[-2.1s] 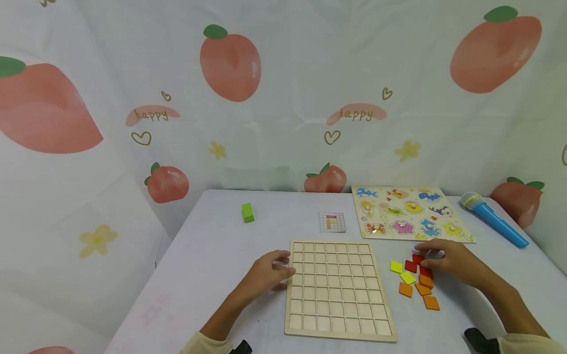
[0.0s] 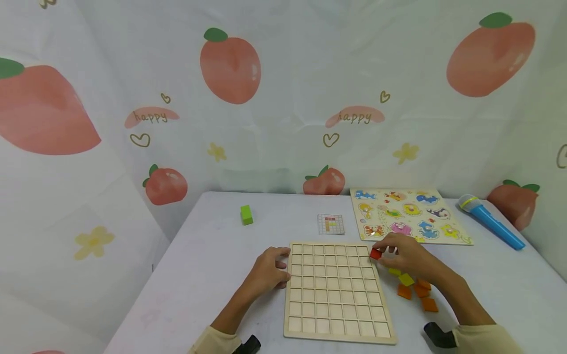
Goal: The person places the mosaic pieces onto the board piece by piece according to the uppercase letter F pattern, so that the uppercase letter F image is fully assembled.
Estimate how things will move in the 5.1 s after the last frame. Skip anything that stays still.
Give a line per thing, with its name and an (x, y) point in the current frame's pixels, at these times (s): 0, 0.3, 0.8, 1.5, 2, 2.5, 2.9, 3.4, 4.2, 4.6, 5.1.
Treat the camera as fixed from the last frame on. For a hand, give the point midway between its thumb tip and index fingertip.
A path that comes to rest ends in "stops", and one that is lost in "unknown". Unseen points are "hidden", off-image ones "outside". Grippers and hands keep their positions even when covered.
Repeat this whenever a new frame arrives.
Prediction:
red square mosaic tile: (376, 254) (365, 252) (346, 253) (330, 257) (322, 258) stops
right hand: (373, 258) (362, 256) (344, 256) (327, 260) (320, 260) (317, 261) (317, 261) (325, 258) (370, 258) (390, 261) (412, 262)

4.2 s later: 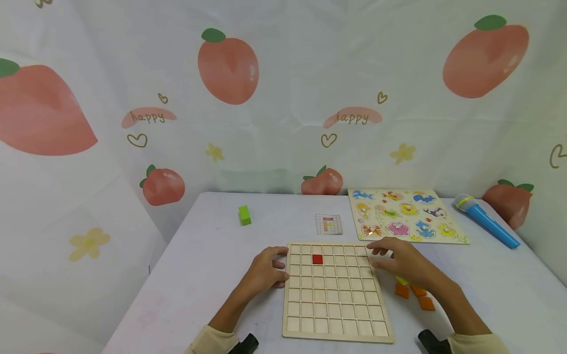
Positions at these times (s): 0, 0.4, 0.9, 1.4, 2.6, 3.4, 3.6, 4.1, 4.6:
red square mosaic tile: (421, 272) (421, 272) (421, 272) (421, 272) (422, 270) (407, 261) (397, 259) (373, 257) (360, 257)
right hand: (368, 258) (387, 261) (409, 261) (420, 269) (421, 275) (406, 264) (396, 263) (371, 262) (357, 261)

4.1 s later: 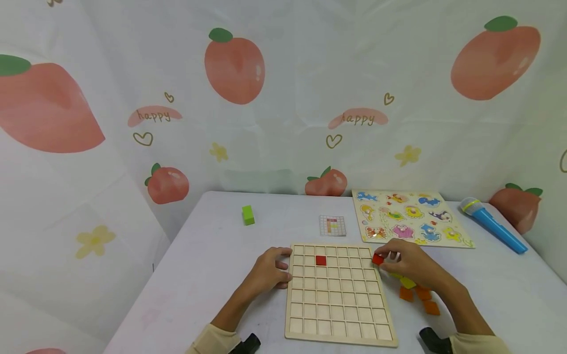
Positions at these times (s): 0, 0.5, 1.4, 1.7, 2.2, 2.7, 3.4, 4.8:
red square mosaic tile: (377, 260) (364, 259) (343, 259) (340, 260) (335, 260) stops
right hand: (375, 264) (360, 263) (339, 262) (336, 263) (332, 262) (329, 261) (346, 261) (402, 264)

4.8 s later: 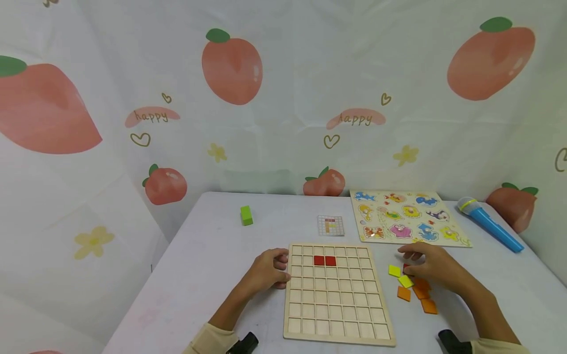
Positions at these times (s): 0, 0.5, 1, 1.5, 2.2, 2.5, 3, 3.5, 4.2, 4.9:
red square mosaic tile: (407, 268) (409, 268) (410, 267) (410, 267) (401, 264) (396, 262) (380, 258) (366, 257) (352, 255) (343, 260)
right hand: (400, 263) (405, 267) (408, 269) (410, 272) (400, 267) (395, 266) (378, 263) (363, 261) (348, 259) (339, 262)

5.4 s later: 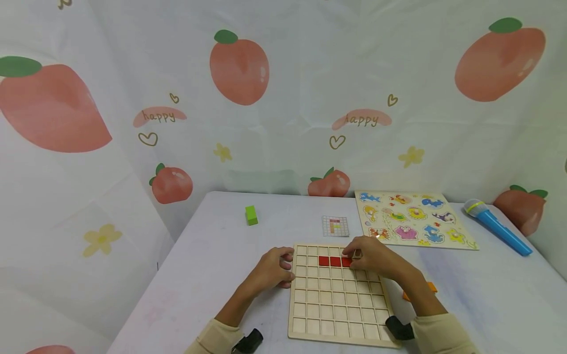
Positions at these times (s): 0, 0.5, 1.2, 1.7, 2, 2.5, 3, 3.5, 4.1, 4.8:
right hand: (342, 264) (347, 263) (372, 267) (397, 273) (410, 277) (423, 280) (427, 284) (427, 285) (428, 287) (418, 280)

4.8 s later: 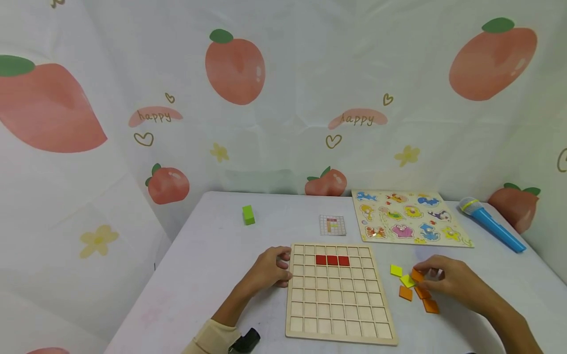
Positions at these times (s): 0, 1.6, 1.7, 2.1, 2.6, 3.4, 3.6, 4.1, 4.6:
orange square mosaic tile: (417, 276) (358, 267) (355, 267) (343, 265) (332, 266) (323, 269) stops
right hand: (414, 278) (353, 271) (350, 271) (338, 270) (326, 272) (319, 273) (318, 273) (323, 271) (350, 271)

